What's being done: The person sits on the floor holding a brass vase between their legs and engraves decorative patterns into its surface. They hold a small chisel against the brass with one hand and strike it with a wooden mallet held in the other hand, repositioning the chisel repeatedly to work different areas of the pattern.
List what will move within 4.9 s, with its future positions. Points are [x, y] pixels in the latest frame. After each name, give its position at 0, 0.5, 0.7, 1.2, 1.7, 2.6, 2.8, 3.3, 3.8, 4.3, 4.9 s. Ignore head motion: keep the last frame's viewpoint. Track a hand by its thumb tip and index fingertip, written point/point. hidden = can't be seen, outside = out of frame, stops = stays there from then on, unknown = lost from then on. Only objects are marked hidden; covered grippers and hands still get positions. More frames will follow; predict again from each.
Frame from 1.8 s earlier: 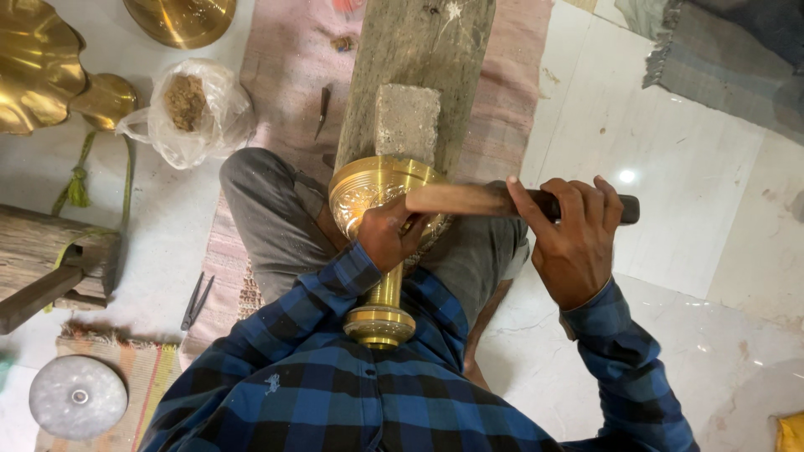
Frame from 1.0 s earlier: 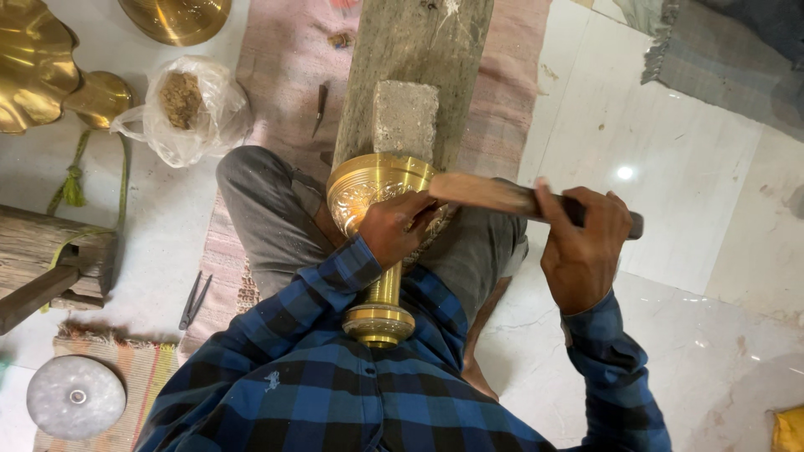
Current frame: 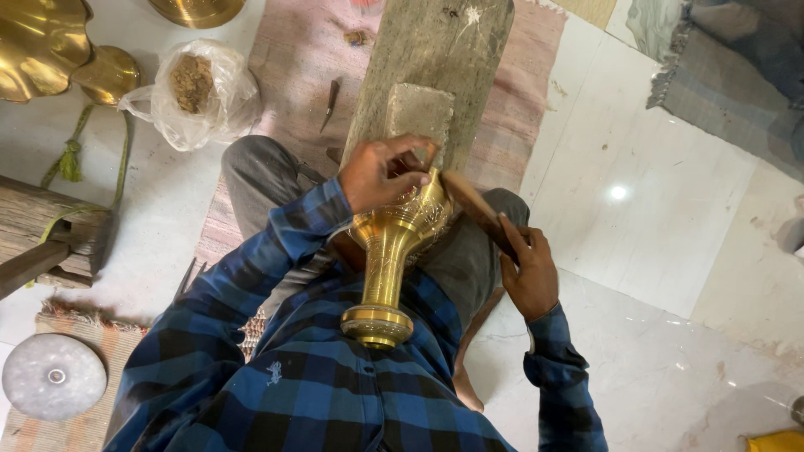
wooden mallet stick: [487, 218] [563, 147] [549, 144] [555, 148] [515, 193] [468, 219] [476, 207] [466, 216] [470, 208] [468, 200] [471, 211]
small engraving chisel: [425, 164] [440, 164] [440, 166] [439, 164] [418, 141] [365, 116] [355, 121] [361, 113] [337, 126] [330, 137] [334, 131]
left hand: [423, 179]/[433, 143] [437, 184]/[452, 143] [436, 183]/[454, 148] [437, 184]/[450, 145] [432, 156]/[441, 118] [376, 104]/[366, 87] [364, 109]/[350, 93] [372, 103]/[362, 86] [346, 112]/[338, 99] [336, 120]/[328, 112] [342, 114]/[335, 110]
right hand: [504, 252]/[507, 212] [542, 200]/[562, 155] [543, 186]/[559, 141] [544, 193]/[563, 147] [532, 227]/[535, 189] [461, 203]/[450, 187] [463, 194]/[464, 179] [453, 204]/[446, 190] [456, 202]/[450, 192] stops

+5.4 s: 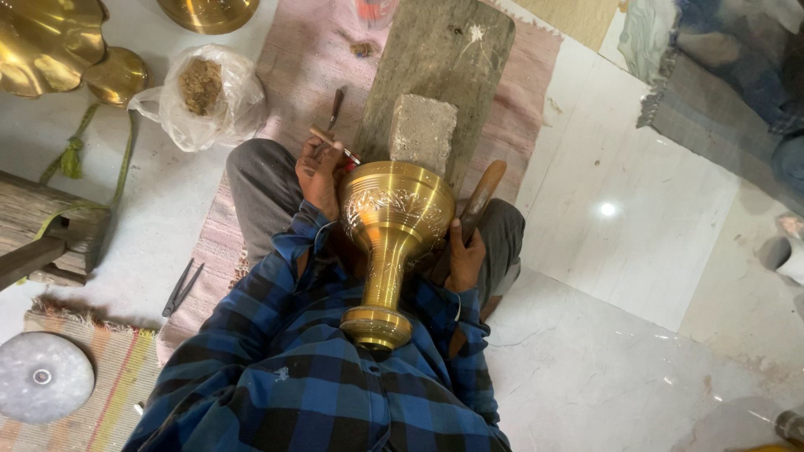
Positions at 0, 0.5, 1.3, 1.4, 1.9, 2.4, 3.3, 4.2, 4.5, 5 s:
wooden mallet stick: [470, 218] [517, 242] [476, 262] [473, 270] [509, 267] [530, 264] [511, 252] [501, 246] [544, 249] [531, 247]
small engraving chisel: [335, 146] [368, 171] [447, 225] [449, 225] [449, 224] [445, 222] stops
left hand: [342, 131]/[336, 121] [385, 176]/[384, 158] [434, 236]/[466, 218] [436, 236]/[470, 220] [423, 222]/[467, 215] [427, 224]/[461, 213] [430, 219]/[464, 211] [425, 217]/[461, 205] [425, 225]/[454, 208] [428, 223]/[458, 201]
right hand: [456, 207]/[453, 204] [494, 262]/[508, 247] [471, 295]/[490, 263] [470, 297]/[485, 262] [496, 294]/[522, 263] [506, 291]/[542, 264] [501, 285]/[528, 252] [504, 282]/[519, 247] [510, 279]/[548, 250] [503, 274]/[529, 249]

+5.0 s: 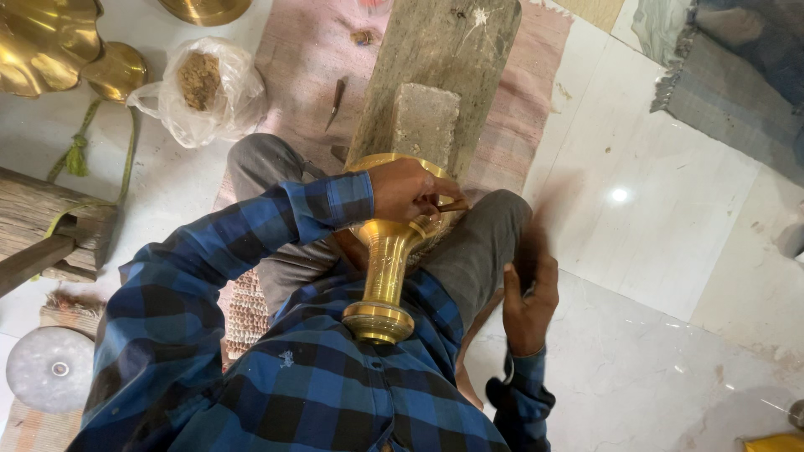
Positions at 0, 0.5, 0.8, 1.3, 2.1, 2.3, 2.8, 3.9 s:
wooden mallet stick: [538, 239] [503, 232] [513, 222] [520, 216] [548, 209] [512, 207] [514, 206] [480, 196]
small engraving chisel: [450, 207] [449, 206] [450, 202] [450, 201] [442, 199] [442, 199] [438, 198] [432, 193]
left hand: [432, 215]/[463, 192] [433, 213]/[469, 192] [430, 207]/[463, 193] [427, 203]/[459, 191] [426, 207]/[454, 182] [417, 201]/[454, 184] [417, 205]/[451, 180] [417, 204]/[445, 179]
right hand: [510, 266]/[535, 240] [511, 270]/[524, 231] [517, 262]/[534, 225] [520, 257]/[537, 218] [515, 238]/[550, 204] [511, 237]/[530, 199] [511, 234]/[535, 194] [501, 231]/[500, 189]

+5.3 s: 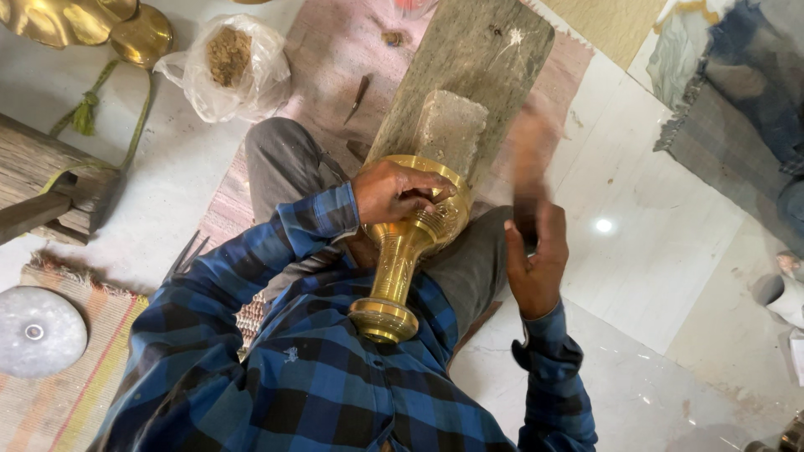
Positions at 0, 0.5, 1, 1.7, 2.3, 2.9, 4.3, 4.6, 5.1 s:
wooden mallet stick: [529, 188] [483, 194] [483, 191] [479, 191] [508, 182] [473, 188] [468, 181] [476, 178] [469, 174]
small engraving chisel: [437, 197] [424, 192] [423, 190] [416, 190] [420, 189] [414, 189] [408, 189] stops
left hand: [428, 212]/[450, 184] [428, 212]/[439, 192] [429, 210]/[435, 195] [423, 209]/[441, 181] [422, 209]/[440, 179] [425, 207]/[436, 185] [419, 205]/[430, 179] [419, 206]/[426, 178] [416, 202]/[424, 176]
right hand: [513, 223]/[531, 191] [515, 231]/[503, 189] [516, 226]/[501, 185] [506, 222]/[494, 182] [507, 215]/[527, 169] [510, 220]/[490, 178] [507, 214]/[483, 169] [516, 211]/[493, 165] [508, 207]/[492, 159]

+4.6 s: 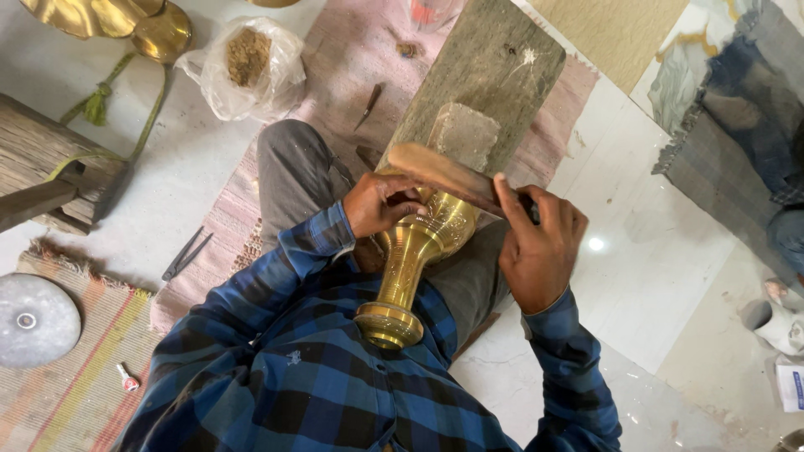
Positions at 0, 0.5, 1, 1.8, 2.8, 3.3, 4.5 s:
wooden mallet stick: [482, 190] [476, 186] [486, 176] [471, 181] [473, 181] [464, 183] [456, 167]
small engraving chisel: [415, 195] [413, 195] [413, 193] [410, 193] [403, 191] stops
left hand: [423, 214]/[432, 187] [421, 210]/[430, 185] [416, 211]/[429, 183] [416, 209]/[425, 180] [414, 209]/[417, 184] [412, 208]/[418, 186] [406, 207]/[412, 179]
right hand: [520, 224]/[501, 178] [513, 220]/[501, 172] [505, 216]/[514, 168] [510, 218]/[490, 169] [515, 214]/[485, 169] [511, 214]/[482, 167] [494, 206]/[483, 154]

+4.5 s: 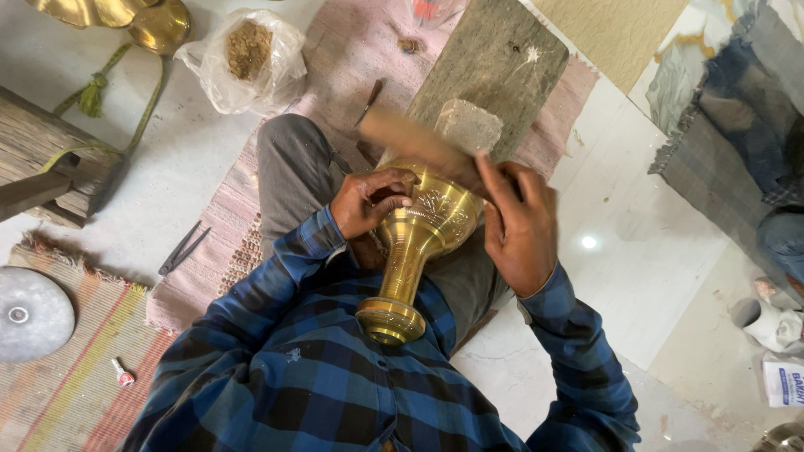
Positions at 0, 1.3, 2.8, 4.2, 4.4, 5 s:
wooden mallet stick: [457, 164] [450, 167] [454, 171] [449, 165] [436, 135] [449, 165]
small engraving chisel: [397, 187] [391, 189] [388, 190] [382, 188] stops
left hand: [405, 203]/[412, 175] [405, 205]/[407, 176] [404, 203]/[405, 179] [400, 201]/[399, 181] [397, 202]/[398, 178] [397, 201]/[396, 173]
right hand: [494, 204]/[485, 152] [494, 200]/[466, 156] [496, 196]/[454, 156] [492, 197]/[455, 147] [476, 186]/[471, 124] [493, 193]/[455, 147]

